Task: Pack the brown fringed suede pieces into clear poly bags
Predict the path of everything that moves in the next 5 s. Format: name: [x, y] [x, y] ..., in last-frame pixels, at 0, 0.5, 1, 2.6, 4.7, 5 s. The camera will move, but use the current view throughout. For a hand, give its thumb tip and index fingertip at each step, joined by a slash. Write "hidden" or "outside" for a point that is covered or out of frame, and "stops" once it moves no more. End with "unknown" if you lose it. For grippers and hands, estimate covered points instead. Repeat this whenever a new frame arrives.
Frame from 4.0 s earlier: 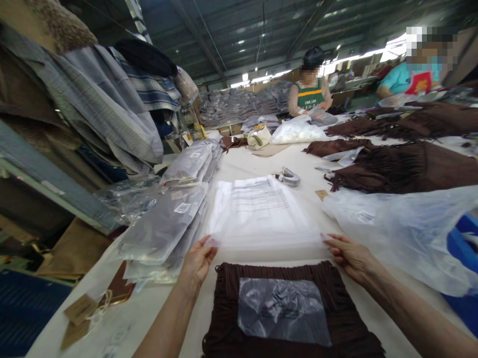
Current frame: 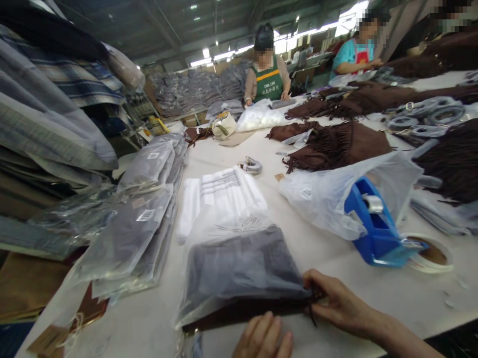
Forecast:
brown fringed suede piece: [240, 278] [238, 281] [240, 282] [250, 274] [247, 249] [244, 245]
clear poly bag with printed text: [239, 266] [238, 266] [241, 268] [248, 265] [248, 263] [242, 261]
left hand: [289, 341]/[294, 334] [311, 335]/[321, 329] [316, 341]/[314, 328] [179, 322]/[178, 298] [287, 276]/[288, 262] [282, 295]/[285, 284]
right hand: [317, 309]/[311, 297] [320, 313]/[321, 302] [330, 316]/[319, 297] [244, 346]/[219, 346] [239, 267]/[234, 251] [234, 253]/[216, 248]

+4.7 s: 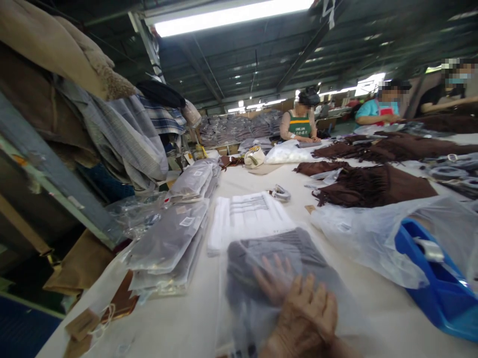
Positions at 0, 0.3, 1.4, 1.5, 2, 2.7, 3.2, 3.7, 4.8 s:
brown fringed suede piece: [282, 273] [277, 269] [274, 269] [276, 271] [272, 267] stops
left hand: [332, 315]/[331, 298] [330, 332]/[331, 321] [210, 293]/[219, 306] [211, 292]/[218, 304] [213, 285]/[220, 300] [225, 323]/[223, 330] [242, 342]/[232, 335] [217, 334]/[207, 337] [207, 306]/[200, 314]
right hand: [273, 292]/[270, 271] [267, 275]/[248, 266] [225, 343]/[212, 357] [223, 357]/outside outside [249, 312]/[242, 321] [252, 315]/[243, 317] [242, 323]/[238, 331] [236, 319]/[228, 319]

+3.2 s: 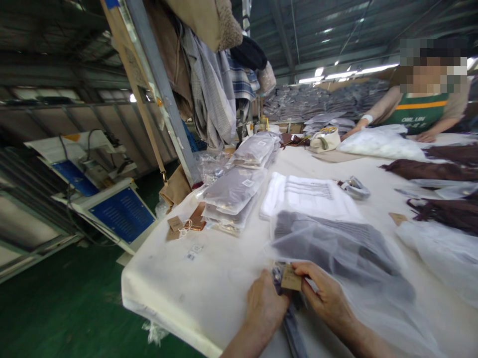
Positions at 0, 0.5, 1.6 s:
left hand: [285, 292]/[275, 283] [268, 275]/[261, 272] [265, 251]/[258, 254]
right hand: [304, 279]/[295, 276] [294, 279]/[287, 283] [282, 274]/[272, 271]

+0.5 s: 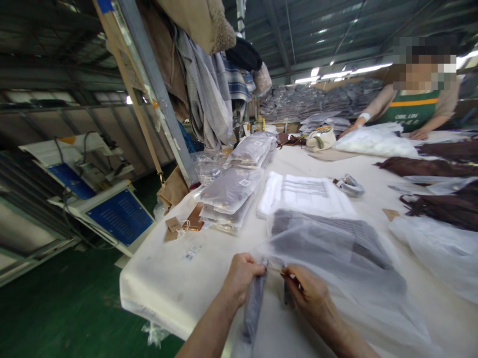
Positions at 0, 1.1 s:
left hand: [264, 271]/[258, 269] [262, 248]/[255, 251]
right hand: [290, 275]/[283, 279] [279, 270]/[270, 268]

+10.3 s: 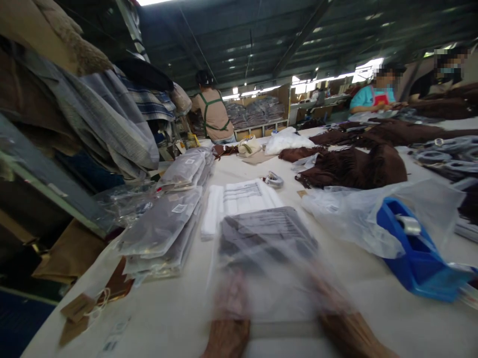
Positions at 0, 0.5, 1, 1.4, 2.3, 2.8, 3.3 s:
brown fringed suede piece: [265, 239] [266, 239] [265, 237] [269, 241] [268, 261] [268, 261] [269, 267]
clear poly bag with printed text: [267, 264] [268, 268] [270, 269] [273, 274] [273, 292] [271, 282] [271, 274]
left hand: [240, 306]/[245, 280] [230, 318]/[235, 292] unknown
right hand: [311, 295]/[300, 272] [326, 314]/[310, 295] [348, 309]/[340, 283] [358, 317]/[338, 297] [389, 326]/[363, 300] [365, 322]/[335, 309] [335, 276]/[332, 292]

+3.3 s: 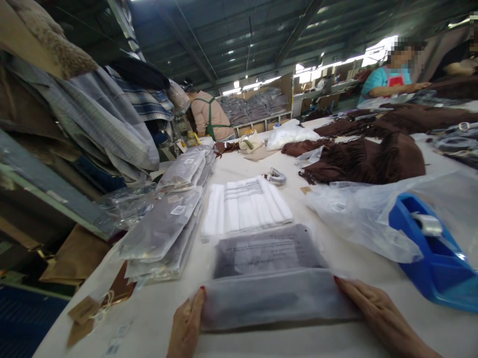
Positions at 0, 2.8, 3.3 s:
brown fringed suede piece: [270, 268] [262, 262] [264, 266]
left hand: [203, 292]/[206, 305] [267, 285]/[275, 264] [273, 289]/[276, 264]
right hand: [339, 282]/[337, 298] [377, 325]/[381, 338] [303, 268]/[306, 262]

